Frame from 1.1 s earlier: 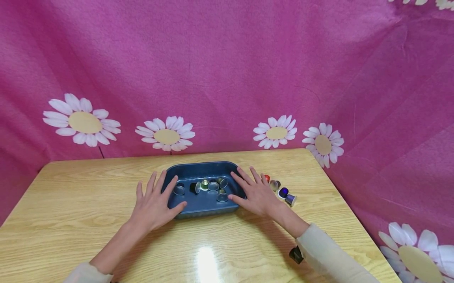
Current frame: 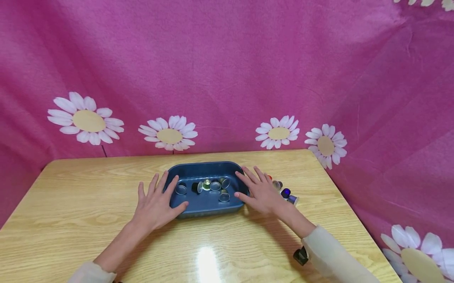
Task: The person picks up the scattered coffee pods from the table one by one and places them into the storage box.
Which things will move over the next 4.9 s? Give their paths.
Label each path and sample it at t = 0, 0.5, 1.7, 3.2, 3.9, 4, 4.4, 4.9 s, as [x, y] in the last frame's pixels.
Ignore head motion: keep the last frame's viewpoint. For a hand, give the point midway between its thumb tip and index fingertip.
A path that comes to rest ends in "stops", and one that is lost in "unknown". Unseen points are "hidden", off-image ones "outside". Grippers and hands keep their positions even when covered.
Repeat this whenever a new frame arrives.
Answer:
muted purple coffee pod: [293, 200] [293, 200] [293, 200] [295, 200] [300, 199] [299, 198] [298, 191] [281, 184]
right hand: [239, 181] [258, 179] [295, 195] [294, 200] [299, 199] [299, 198] [297, 191] [281, 184]

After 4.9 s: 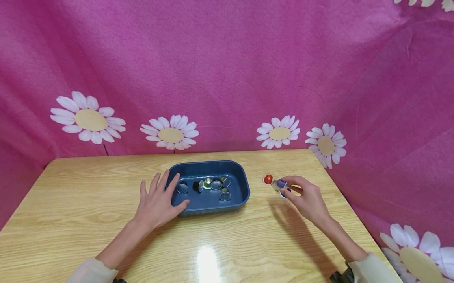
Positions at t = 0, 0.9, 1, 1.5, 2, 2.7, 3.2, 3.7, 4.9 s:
muted purple coffee pod: [282, 184] [246, 182] [243, 183] [228, 185] [219, 185] [214, 188] [213, 191] stops
right hand: [282, 184] [247, 182] [244, 183] [231, 185] [223, 186] [216, 188] [216, 191] stops

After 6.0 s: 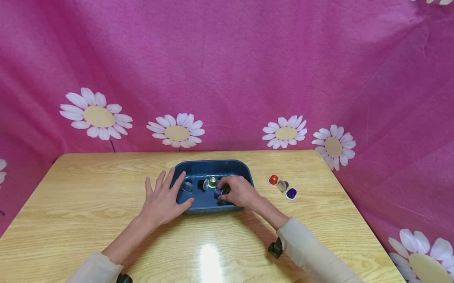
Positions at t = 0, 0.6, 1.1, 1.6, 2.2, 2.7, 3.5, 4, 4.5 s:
shiny blue coffee pod: [292, 193] [292, 193] [292, 193] [292, 193] [292, 193] [292, 192] [291, 191] [283, 185] [266, 179]
right hand: [221, 192] [231, 178] [262, 172] [284, 179] [289, 186] [290, 190] [291, 189] [283, 184] [267, 178]

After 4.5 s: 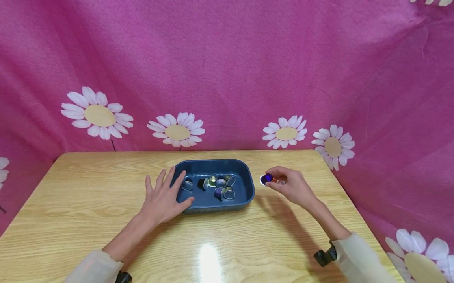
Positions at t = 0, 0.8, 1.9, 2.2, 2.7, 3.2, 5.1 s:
shiny blue coffee pod: [266, 178] [239, 178] [216, 187] [213, 187] [211, 188] stops
right hand: [267, 178] [241, 178] [218, 185] [216, 185] [214, 187] stops

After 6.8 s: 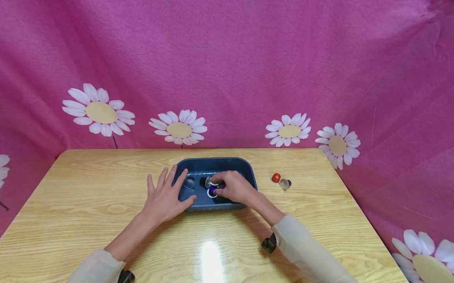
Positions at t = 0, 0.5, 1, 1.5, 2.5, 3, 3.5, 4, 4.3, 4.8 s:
dark purple coffee pod with foil lid: [285, 183] [285, 183] [285, 183] [285, 183] [285, 183] [285, 184] [287, 179] [272, 174] [259, 172] [240, 174]
right hand: [216, 185] [233, 174] [263, 167] [283, 174] [285, 182] [285, 183] [286, 179] [272, 174] [260, 172] [242, 174]

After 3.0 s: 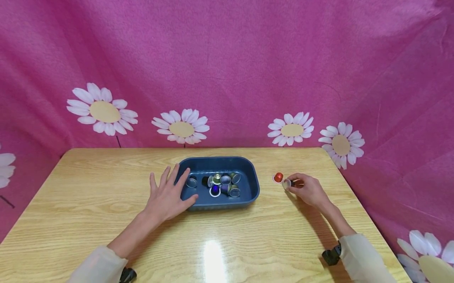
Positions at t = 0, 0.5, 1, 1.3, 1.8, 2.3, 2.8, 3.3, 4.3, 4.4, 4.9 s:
dark purple coffee pod with foil lid: [287, 183] [290, 179] [274, 173] [261, 172] [242, 173] [227, 180] [215, 184] [209, 187] [206, 189] stops
right hand: [287, 183] [288, 179] [274, 174] [262, 172] [244, 174] [229, 181] [219, 183] [212, 186] [209, 188] stops

